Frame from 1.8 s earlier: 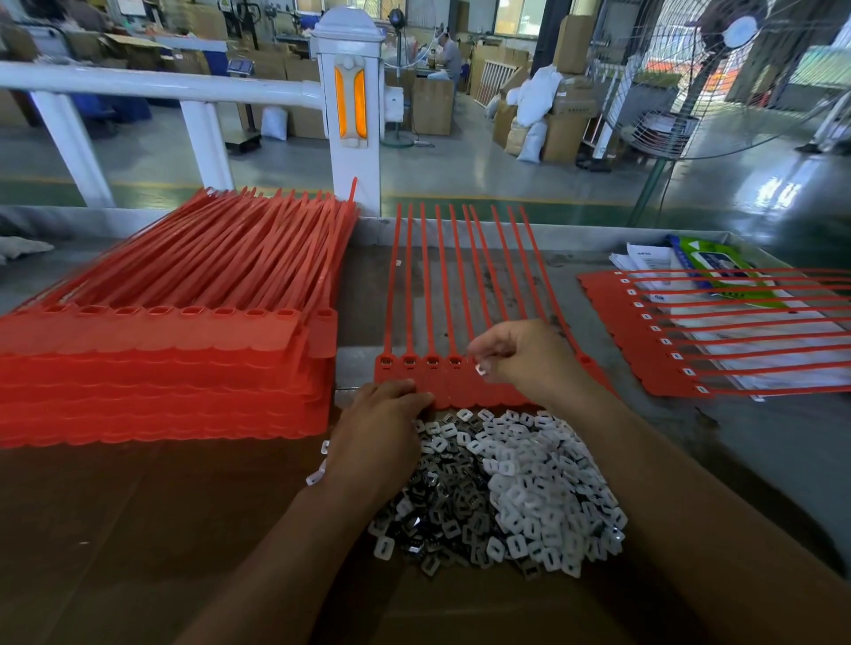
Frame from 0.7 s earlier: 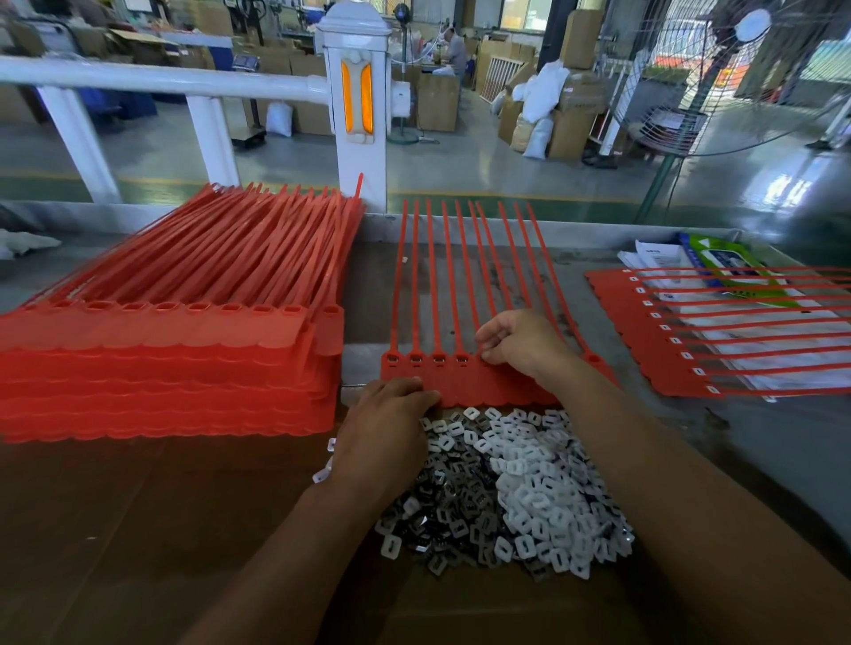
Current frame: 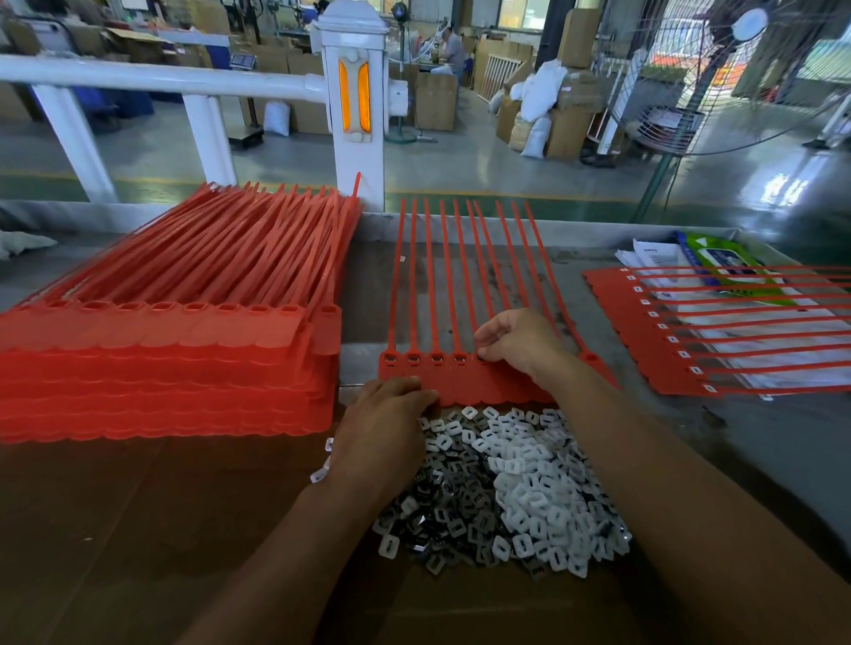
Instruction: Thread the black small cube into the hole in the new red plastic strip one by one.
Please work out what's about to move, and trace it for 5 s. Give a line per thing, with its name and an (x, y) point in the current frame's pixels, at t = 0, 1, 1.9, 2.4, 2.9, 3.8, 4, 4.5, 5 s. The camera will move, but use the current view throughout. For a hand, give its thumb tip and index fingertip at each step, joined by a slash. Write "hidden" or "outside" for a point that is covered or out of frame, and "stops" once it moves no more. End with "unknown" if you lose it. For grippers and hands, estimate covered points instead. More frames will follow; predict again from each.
small dark metal insert: hidden hidden hidden (460, 457) (457, 433) (501, 352) stops
right hand: (477, 357)/(472, 340) (488, 351)/(472, 343) (447, 475)/(436, 469) (455, 452)/(448, 451) (452, 434)/(449, 434) (501, 352)/(493, 347) (502, 357)/(493, 349) (504, 355)/(499, 344) (516, 357)/(495, 349)

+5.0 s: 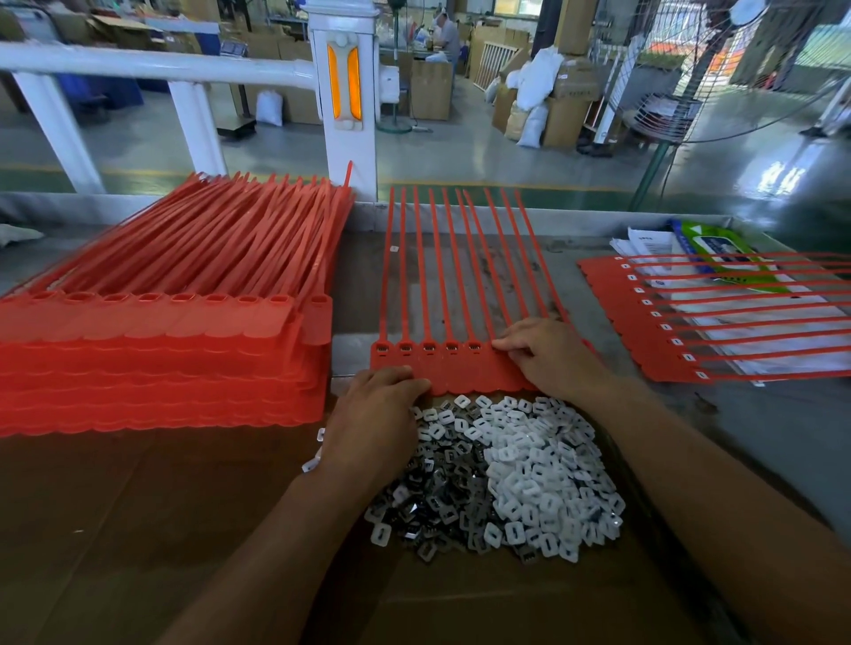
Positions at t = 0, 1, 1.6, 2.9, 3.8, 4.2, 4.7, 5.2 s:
small dark metal insert: hidden hidden (461, 427) (519, 339) stops
right hand: (509, 346)/(489, 338) (446, 481)/(427, 445) (460, 425)/(449, 428) (519, 333)/(512, 336) (518, 334)/(510, 328) (475, 429)/(464, 414) (445, 473)/(448, 465) (464, 414)/(473, 417)

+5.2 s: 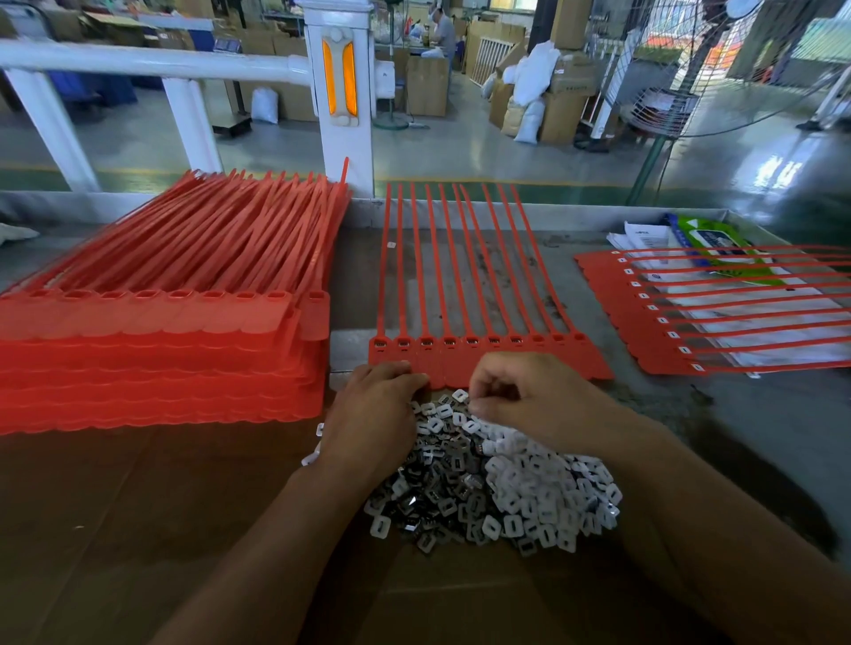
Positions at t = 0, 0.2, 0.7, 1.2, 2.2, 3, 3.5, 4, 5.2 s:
small dark metal insert: (472, 403) (508, 368) (539, 327) (536, 335) stops
small dark metal insert: hidden hidden hidden hidden hidden hidden (444, 449) (437, 443) (564, 324)
right hand: (462, 407)/(471, 410) (496, 371)/(496, 358) (538, 327)/(531, 327) (534, 333)/(529, 337) (541, 329)/(537, 320) (431, 468)/(420, 458) (443, 449)/(428, 441) (427, 453)/(417, 427) (564, 325)/(557, 321)

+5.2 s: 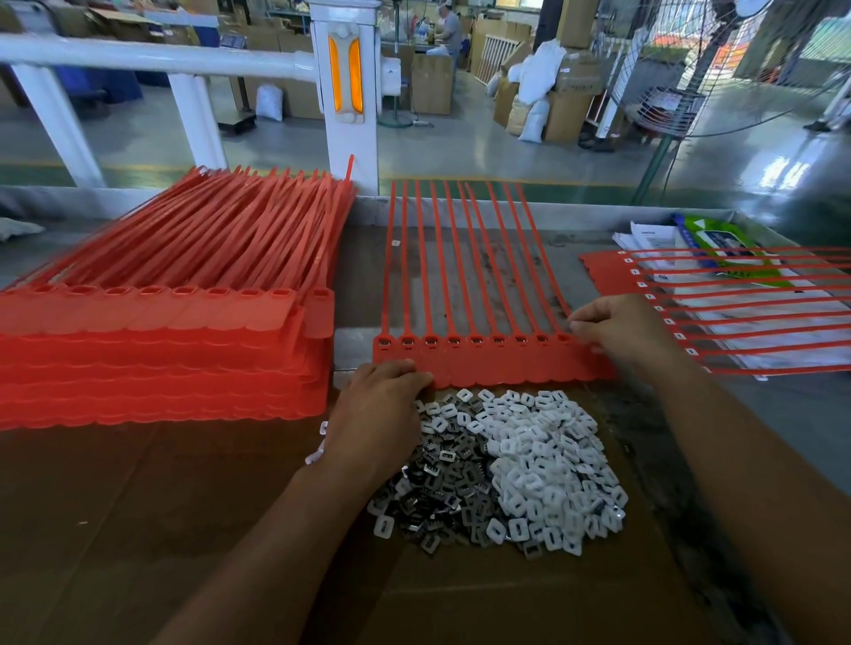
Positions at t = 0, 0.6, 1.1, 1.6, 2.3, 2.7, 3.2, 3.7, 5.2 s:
right hand: (569, 326)/(563, 321) (563, 334)/(556, 333) (562, 333)/(554, 325) (575, 323)/(563, 316) (569, 331)/(563, 321) (562, 326)/(563, 325) (497, 385)/(492, 380) (452, 469)/(454, 462) (463, 453)/(468, 450)

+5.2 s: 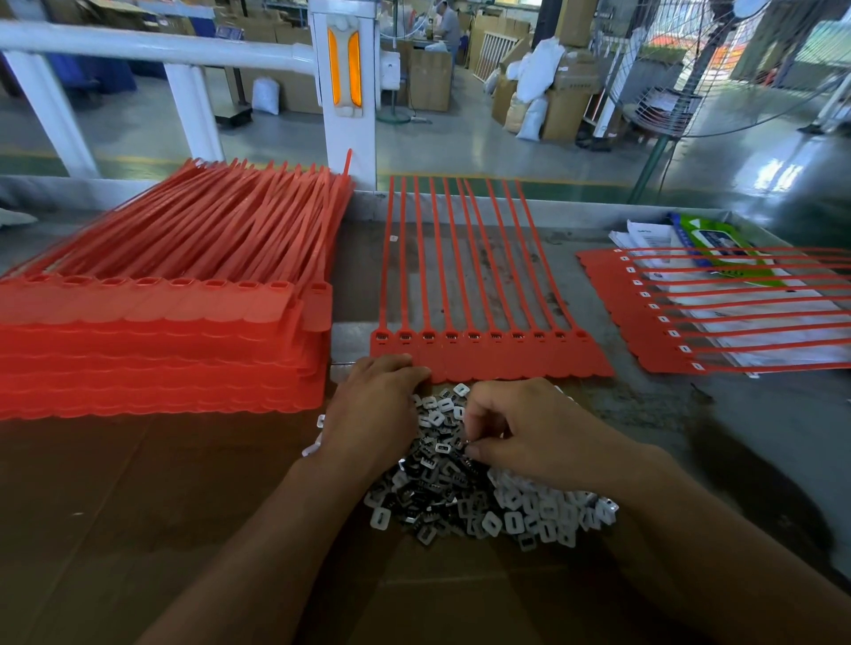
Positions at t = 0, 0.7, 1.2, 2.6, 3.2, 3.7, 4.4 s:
small dark metal insert: hidden hidden (483, 392) (579, 331) stops
right hand: (460, 446)/(465, 443) (445, 473)/(449, 445) (483, 391)/(475, 393) (578, 333)/(572, 328) (574, 335)/(576, 326) (580, 328)/(581, 322) (574, 336)/(580, 318)

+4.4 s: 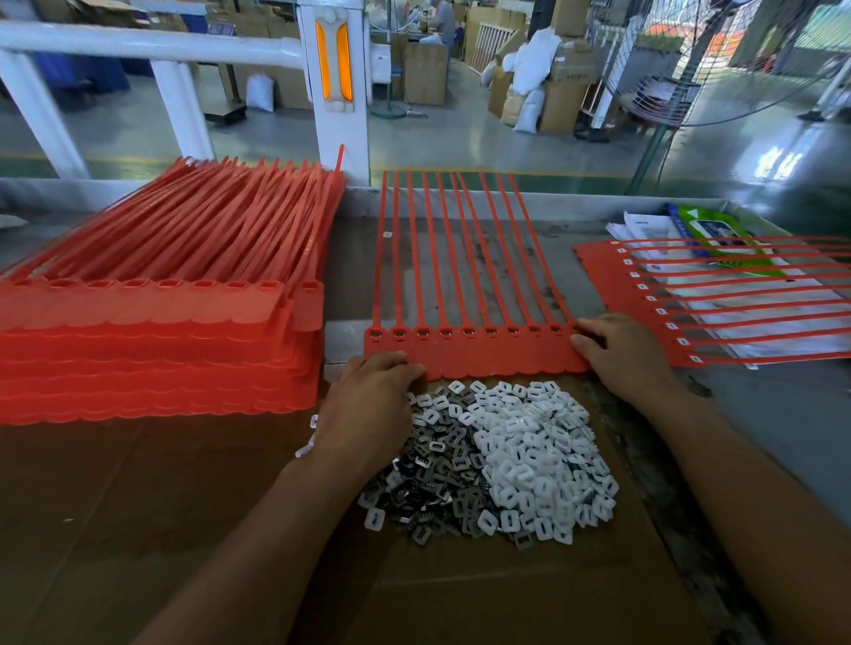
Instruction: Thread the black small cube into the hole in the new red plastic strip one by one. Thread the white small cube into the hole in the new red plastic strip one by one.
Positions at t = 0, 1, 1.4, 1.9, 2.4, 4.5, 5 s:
small white plastic insert: hidden hidden hidden (507, 421) (502, 388) (373, 333) (374, 333)
right hand: (571, 331)/(577, 312) (578, 320)/(575, 317) (556, 315)/(557, 307) (492, 432)/(495, 420) (488, 394)/(491, 390) (376, 322)/(377, 313) (431, 345)/(431, 339)

